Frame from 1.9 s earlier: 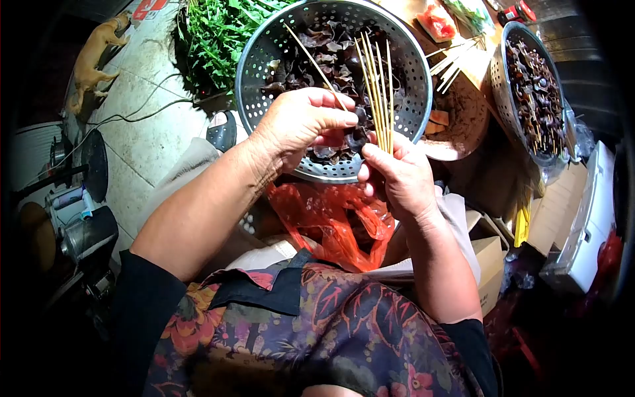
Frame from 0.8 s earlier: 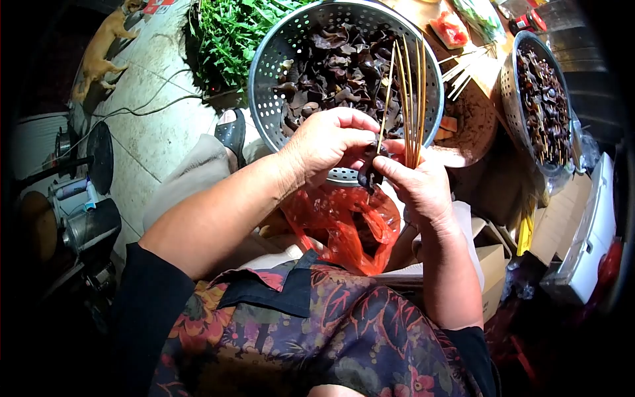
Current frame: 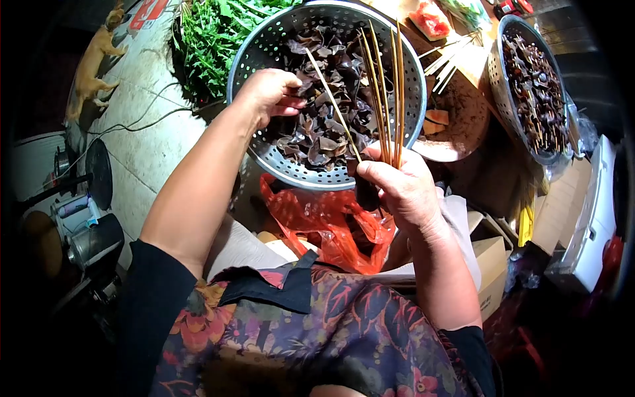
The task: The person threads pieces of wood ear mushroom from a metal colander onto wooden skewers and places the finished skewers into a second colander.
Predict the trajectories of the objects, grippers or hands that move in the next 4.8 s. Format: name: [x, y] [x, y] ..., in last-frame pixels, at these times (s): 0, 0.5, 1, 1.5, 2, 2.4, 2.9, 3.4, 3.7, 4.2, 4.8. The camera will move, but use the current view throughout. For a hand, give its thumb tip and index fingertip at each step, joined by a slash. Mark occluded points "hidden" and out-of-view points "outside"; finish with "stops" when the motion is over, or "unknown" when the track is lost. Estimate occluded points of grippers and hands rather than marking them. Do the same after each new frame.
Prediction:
bunch of wooden skewers: [388, 104] [392, 107] [399, 107] [406, 111] [406, 113] [405, 111] [409, 109] [403, 109] [409, 106] [413, 107] [419, 106]
wooden skewer with mushrooms: [340, 117] [327, 122] [329, 122] [335, 123] [334, 125] [332, 124] [337, 125] [334, 127] [343, 125] [347, 123] [358, 117]
wood ear mushroom piece: [301, 87] [287, 53] [294, 59] [303, 68] [305, 69] [299, 65] [309, 77] [325, 103] [340, 117] [357, 141] [362, 132]
left hand: [300, 82]/[300, 86] [288, 67]/[283, 50] [295, 66]/[294, 52] [303, 75]/[301, 61] [292, 69]/[293, 54] [294, 66]/[291, 50] [295, 62]/[296, 50] [310, 82]/[319, 84] [338, 111]/[339, 111] [356, 138]/[360, 135] [274, 89]/[268, 73]
right hand: [362, 167]/[361, 158] [358, 171]/[351, 165] [360, 170]/[354, 160] [360, 171]/[356, 162] [359, 172]/[353, 166] [358, 175]/[354, 169] [363, 173]/[358, 165] [356, 172]/[352, 164] [360, 166]/[354, 159] [362, 164]/[361, 138] [370, 156]/[368, 146]

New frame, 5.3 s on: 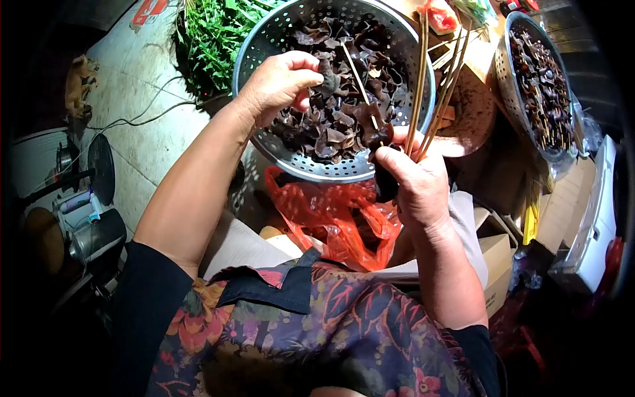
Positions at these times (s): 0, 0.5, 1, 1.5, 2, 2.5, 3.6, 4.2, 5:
bunch of wooden skewers: [432, 94] [423, 100] [414, 100] [419, 101] [417, 103] [415, 102] [418, 102] [420, 100] [447, 100]
wooden skewer with mushrooms: [370, 109] [356, 116] [349, 121] [349, 120] [349, 123] [349, 122] [345, 119] [352, 117] [377, 103]
wood ear mushroom piece: [385, 183] [383, 193] [380, 196] [381, 197] [377, 197] [376, 193] [380, 197] [380, 193] [397, 181]
wood ear mushroom piece: [374, 126] [366, 136] [360, 140] [361, 142] [359, 142] [361, 140] [358, 141] [363, 138] [385, 124]
wood ear mushroom piece: [325, 75] [321, 71] [310, 56] [307, 53] [311, 59] [324, 78] [318, 79] [341, 96] [368, 82]
left hand: [321, 78]/[319, 73] [313, 62]/[323, 59] [311, 58]/[312, 47] [313, 62]/[308, 47] [314, 65]/[310, 51] [325, 87]/[328, 78] [309, 52]/[316, 50] [332, 81]/[335, 73] [303, 85]/[303, 82]
right hand: [381, 151]/[378, 141] [380, 160]/[378, 149] [371, 166]/[370, 154] [372, 166]/[372, 153] [369, 166]/[367, 153] [370, 163]/[368, 151] [370, 165]/[369, 154] [372, 161]/[372, 148] [393, 147]/[390, 135]

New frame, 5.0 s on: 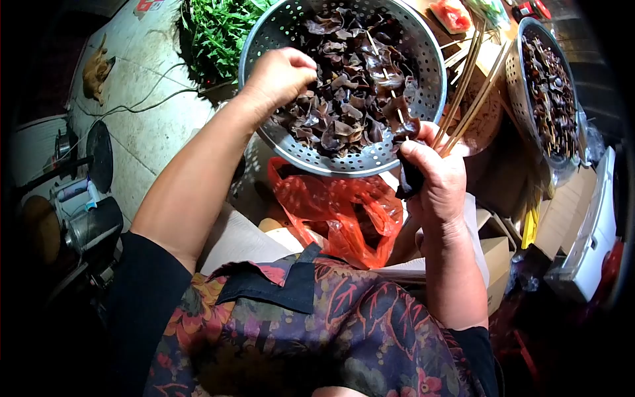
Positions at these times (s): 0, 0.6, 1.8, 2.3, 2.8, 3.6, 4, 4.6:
bunch of wooden skewers: [464, 99] [465, 98] [425, 98] [426, 98] [426, 99] [429, 102] [438, 103] [439, 103]
wooden skewer with mushrooms: [393, 97] [394, 99] [360, 114] [361, 115] [358, 116] [359, 119] [364, 119] [365, 116]
wood ear mushroom piece: [410, 179] [409, 181] [393, 191] stops
wood ear mushroom piece: [401, 119] [401, 121] [374, 137] [374, 139] [372, 140] [373, 141] [376, 140] [376, 136]
wood ear mushroom piece: [385, 74] [385, 77] [349, 97] [349, 99] [347, 100] [351, 105] [354, 102] [355, 100]
wood ear mushroom piece: hidden [343, 85] [321, 61] [328, 62] [326, 69] [335, 75] [339, 75] [339, 70]
left hand: [313, 75]/[313, 72] [342, 94]/[340, 87] [314, 58]/[327, 37] [325, 55]/[330, 39] [327, 55]/[335, 50] [332, 58]/[336, 63] [334, 60]/[341, 63] [331, 50]/[336, 51]
right hand: [408, 143]/[404, 131] [408, 146]/[404, 133] [386, 160]/[387, 146] [384, 161]/[386, 147] [385, 162]/[386, 148] [384, 168]/[385, 152] [387, 164]/[386, 153] [388, 161]/[388, 147]

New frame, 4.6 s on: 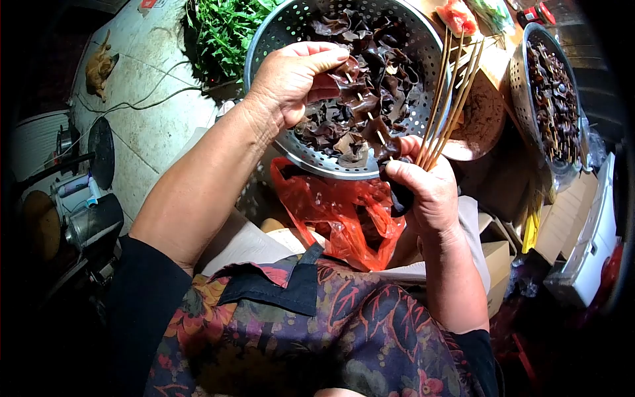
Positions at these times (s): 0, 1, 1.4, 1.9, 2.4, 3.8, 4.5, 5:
bunch of wooden skewers: [446, 107] [425, 99] [466, 104] [455, 110] [408, 108] [394, 122] stops
wooden skewer with mushrooms: [372, 119] [368, 106] [427, 108] [424, 129] [424, 118] stops
wood ear mushroom piece: [400, 198] [390, 181] [430, 169] [427, 175] hidden hidden hidden hidden
wood ear mushroom piece: [382, 139] [377, 127] [430, 121] [425, 136] hidden hidden hidden hidden
wood ear mushroom piece: [362, 102] [362, 92] [425, 91] [422, 111] hidden hidden hidden hidden
wood ear mushroom piece: [346, 71] [345, 57] [419, 65] [419, 88] stops
wood ear mushroom piece: hidden hidden hidden [338, 98] [363, 83] [348, 67] [353, 74] [357, 71]
left hand: [339, 52]/[343, 53] [359, 65]/[360, 64] [332, 110]/[331, 98] [336, 107]/[338, 106] [341, 86]/[349, 83] [347, 61]/[350, 63] [347, 72]/[352, 69] [354, 79]/[355, 70]
right hand: [394, 165]/[394, 150] [385, 157]/[387, 145] [433, 143]/[433, 137] [438, 148]/[442, 144] [405, 151]/[393, 144] [388, 167]/[383, 155] stops

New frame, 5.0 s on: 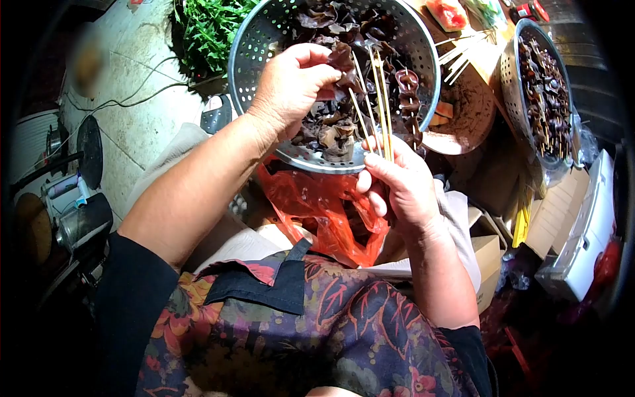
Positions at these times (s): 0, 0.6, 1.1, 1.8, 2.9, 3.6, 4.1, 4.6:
bunch of wooden skewers: [381, 114] [378, 114] [381, 115] [381, 113] [391, 117] [419, 90] [430, 97] [426, 98]
wooden skewer with mushrooms: [363, 127] [358, 129] [363, 130] [363, 127] [346, 81] [359, 96] [387, 97] [382, 96]
wood ear mushroom piece: [342, 64] [335, 74] [340, 71] [345, 82] [359, 115] [364, 127] [387, 132] [385, 134]
wood ear mushroom piece: hidden hidden hidden hidden hidden hidden [345, 129] [346, 76]
left hand: [338, 71]/[340, 62] [321, 48]/[326, 50] [331, 59]/[335, 55] [333, 64]/[338, 62] [355, 100]/[357, 98] [365, 102]/[366, 97] [338, 135]/[340, 121] [340, 72]/[342, 77]
right hand: [372, 157]/[367, 148] [367, 161]/[365, 151] [370, 158]/[366, 149] [370, 152]/[366, 147] [374, 144]/[368, 134] [395, 128]/[389, 127] [394, 134]/[393, 134] [391, 139]/[391, 139]

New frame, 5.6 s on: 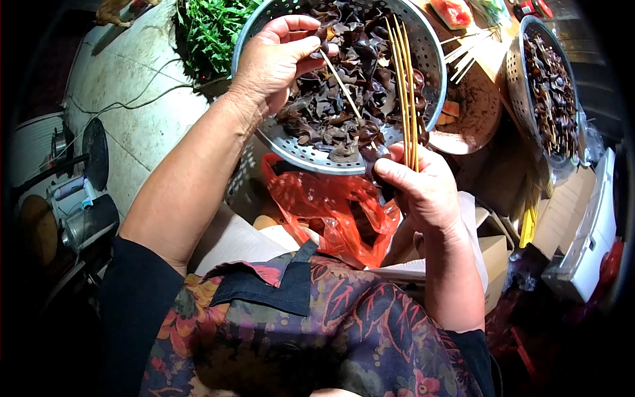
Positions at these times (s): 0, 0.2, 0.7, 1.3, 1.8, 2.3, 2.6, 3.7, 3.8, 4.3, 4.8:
wood ear mushroom piece: [325, 42] [325, 46] [318, 42] [323, 48] [338, 67] [325, 48] [331, 54] [333, 63] [332, 62] [343, 73] [351, 76]
left hand: [318, 38]/[319, 26] [316, 40]/[318, 31] [317, 51]/[312, 33] [313, 40]/[311, 36] [335, 59]/[336, 56] [320, 47]/[314, 34] [329, 52]/[324, 38] [317, 45]/[311, 35] [317, 44]/[309, 32] [335, 57]/[336, 35] [346, 63]/[352, 64]

